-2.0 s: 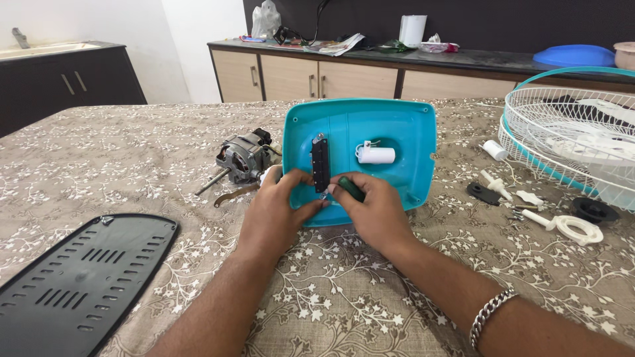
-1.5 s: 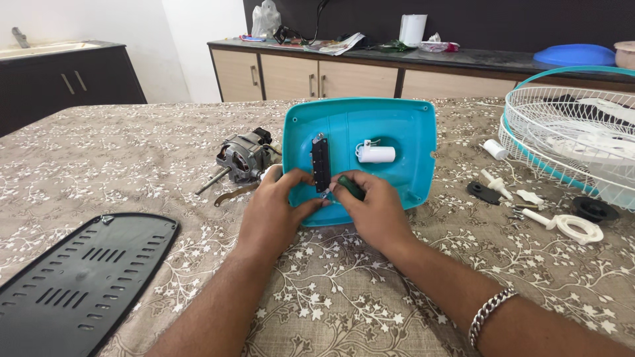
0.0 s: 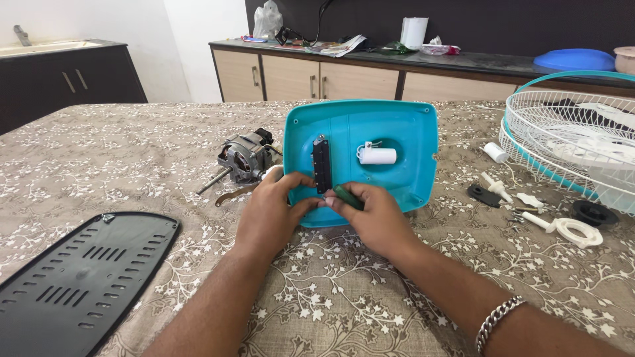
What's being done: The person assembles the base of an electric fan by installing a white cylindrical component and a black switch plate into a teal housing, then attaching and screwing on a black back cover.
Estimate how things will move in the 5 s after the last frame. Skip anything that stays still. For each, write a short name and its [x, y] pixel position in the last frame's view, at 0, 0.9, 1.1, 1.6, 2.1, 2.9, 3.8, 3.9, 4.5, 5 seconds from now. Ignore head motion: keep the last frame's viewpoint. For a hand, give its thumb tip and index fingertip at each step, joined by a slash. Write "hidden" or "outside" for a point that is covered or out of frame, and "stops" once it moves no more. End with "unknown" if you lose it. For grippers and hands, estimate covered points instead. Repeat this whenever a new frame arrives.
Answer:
green screwdriver: [345, 196] [341, 195] [342, 197] [337, 200] [341, 201] [355, 191] [340, 201] [340, 202] [340, 207] [339, 209]
left hand: [321, 204]/[309, 184] [321, 202]/[309, 184] [322, 203]/[310, 182] [322, 204]/[312, 181] [325, 210]/[319, 188] [327, 205]/[326, 192] [320, 207]/[310, 178] stops
right hand: [331, 201]/[328, 198] [327, 202]/[330, 192] [330, 204]/[332, 192] [330, 208]/[336, 196] [331, 204]/[336, 198] [338, 199]/[341, 192] [338, 210]/[329, 196] [337, 209]/[330, 197] [335, 217]/[329, 198] [333, 217]/[328, 197]

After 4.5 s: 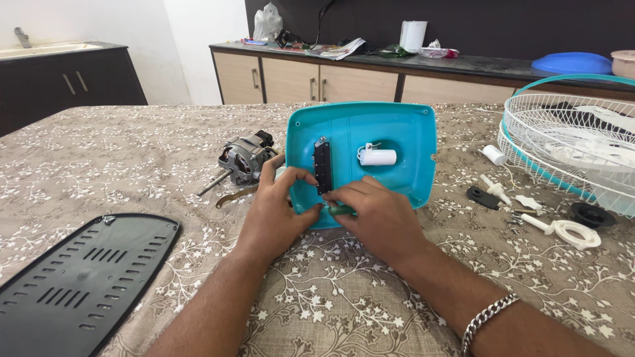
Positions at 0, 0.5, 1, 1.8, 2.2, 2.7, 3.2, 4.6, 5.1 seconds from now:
teal fan base housing: [361, 162] [363, 162] [362, 163] [362, 163] [360, 163] [365, 148] [350, 121] [337, 119] [339, 121]
green screwdriver: [339, 209] [339, 211] [341, 208] [342, 210] [349, 199] [393, 175] [366, 131] [354, 156] [336, 151]
left hand: [317, 210]/[310, 180] [318, 212]/[311, 180] [317, 215]/[310, 174] [301, 194]/[272, 166] [314, 188]/[296, 175] [307, 161]/[323, 172] [304, 156]/[313, 152] [294, 154]/[304, 147] [307, 159]/[309, 148]
right hand: [335, 219]/[329, 200] [333, 219]/[328, 198] [332, 215]/[329, 199] [326, 212]/[330, 198] [329, 198]/[345, 185] [403, 141]/[395, 150] [358, 134]/[358, 133] [337, 166]/[352, 147] [328, 169]/[325, 117]

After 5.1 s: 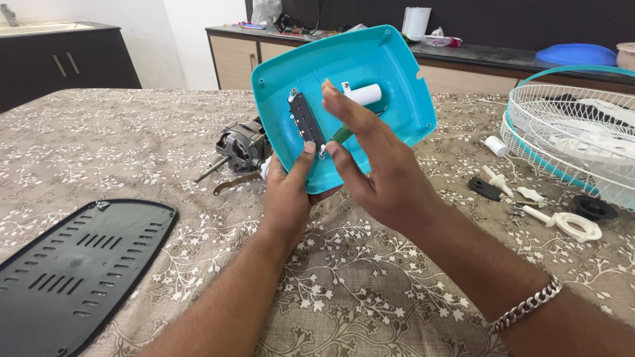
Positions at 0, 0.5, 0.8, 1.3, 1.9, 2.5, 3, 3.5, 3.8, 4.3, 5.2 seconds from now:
teal fan base housing: [342, 107] [352, 114] [349, 114] [348, 113] [349, 114] [358, 119] [357, 120] stops
green screwdriver: [340, 136] [346, 137] [345, 143] [346, 143] [347, 143] [348, 147] [348, 149] [353, 150] [355, 151] [372, 129] [351, 152]
left hand: [308, 145]/[310, 135] [318, 152]/[314, 140] [315, 150]/[311, 139] [314, 150]/[312, 139] [315, 150]/[309, 139] [321, 157]/[318, 147] [323, 155]/[316, 141] [321, 156]/[315, 148] [322, 154]/[316, 143] stops
right hand: [331, 155]/[331, 99] [343, 139]/[336, 101] [354, 141]/[347, 112] [334, 153]/[326, 125] [353, 148]/[349, 113] [328, 163]/[324, 133] [343, 157]/[336, 126] [338, 166]/[339, 139] [345, 159]/[354, 130] [372, 132]/[384, 111] [347, 162]/[345, 122]

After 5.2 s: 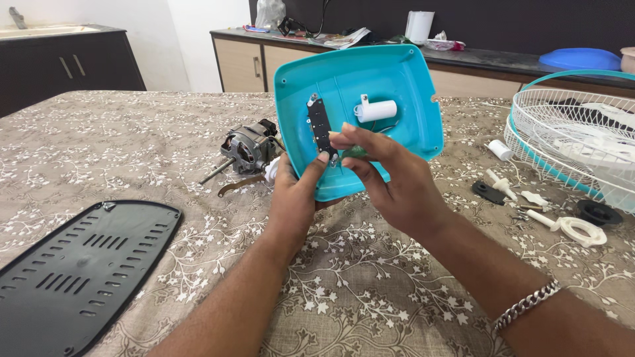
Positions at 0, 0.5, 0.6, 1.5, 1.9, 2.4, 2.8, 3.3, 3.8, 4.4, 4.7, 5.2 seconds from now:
teal fan base housing: [356, 120] [344, 110] [344, 111] [346, 114] [348, 116] [350, 119] [350, 119] [347, 119] [350, 121] [355, 130] [364, 139] [376, 151]
green screwdriver: [355, 153] [350, 162] [355, 167] [363, 152] [363, 161] [363, 164] [363, 161] [356, 163] [355, 169] [365, 146] [412, 131] [500, 146]
left hand: [322, 153]/[316, 145] [310, 149]/[307, 145] [310, 151]/[306, 146] [314, 151]/[305, 144] [317, 152]/[307, 142] [318, 154]/[311, 143] [318, 155]/[310, 148] [316, 155]/[307, 143] [318, 155]/[305, 146] [324, 158]/[312, 156] [313, 153]/[314, 154] [309, 162]/[313, 154]
right hand: [351, 163]/[350, 123] [339, 169]/[350, 155] [336, 173]/[346, 157] [345, 165]/[367, 139] [347, 172]/[367, 145] [346, 174]/[366, 145] [347, 173]/[368, 144] [345, 174]/[345, 139] [335, 173]/[348, 160] [339, 157]/[361, 140] [388, 124]/[390, 104] [483, 136]/[471, 136]

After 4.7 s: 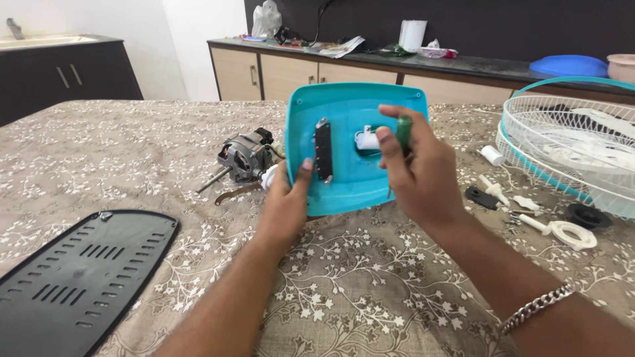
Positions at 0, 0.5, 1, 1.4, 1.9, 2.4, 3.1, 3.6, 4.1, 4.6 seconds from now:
teal fan base housing: [355, 148] [367, 159] [355, 161] stops
green screwdriver: [403, 139] [489, 152] [449, 215] [449, 213] hidden hidden [454, 217] stops
black vented back cover: [78, 274] [78, 274] [78, 274] [76, 271] [86, 276] [245, 301] [323, 297] [317, 303] stops
bunch of small screws: [101, 214] [101, 214] [101, 214] [101, 214] [101, 216] [276, 240] [382, 249] hidden hidden hidden
left hand: [308, 160]/[309, 161] [304, 170]/[308, 161] [269, 193]/[257, 189] [79, 217]/[57, 208] [70, 230]/[78, 223] [239, 234]/[249, 227] [374, 236]/[365, 219] [380, 256]/[369, 230] [376, 255]/[367, 242] [373, 232]/[368, 222]
right hand: [379, 132]/[381, 112] [472, 142]/[461, 142] [432, 218]/[432, 199] [432, 218]/[439, 200] [396, 235]/[392, 216] [375, 226]/[365, 215] [385, 222]/[378, 216] [390, 207]/[383, 207] [417, 186]/[386, 202] [418, 188]/[389, 203]

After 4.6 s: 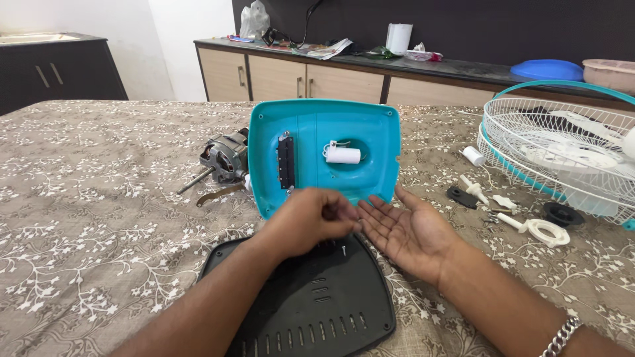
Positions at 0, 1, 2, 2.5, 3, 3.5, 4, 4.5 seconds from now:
black vented back cover: [300, 299] [300, 299] [300, 299] [300, 299] [300, 299] [299, 291] [296, 288] [249, 195]
left hand: [355, 229]/[351, 219] [344, 251]/[339, 237] [346, 231]/[345, 220] [381, 195]/[371, 188] [349, 227]/[341, 221] [371, 245]/[367, 237] [382, 233]/[365, 226] [237, 38]/[253, 79]
right hand: [399, 185]/[372, 200] [402, 195]/[384, 201] [401, 192]/[377, 199] [395, 187]/[401, 202] [426, 192]/[434, 201] [415, 202]/[424, 206] [409, 190]/[422, 189] [377, 186]/[362, 188]

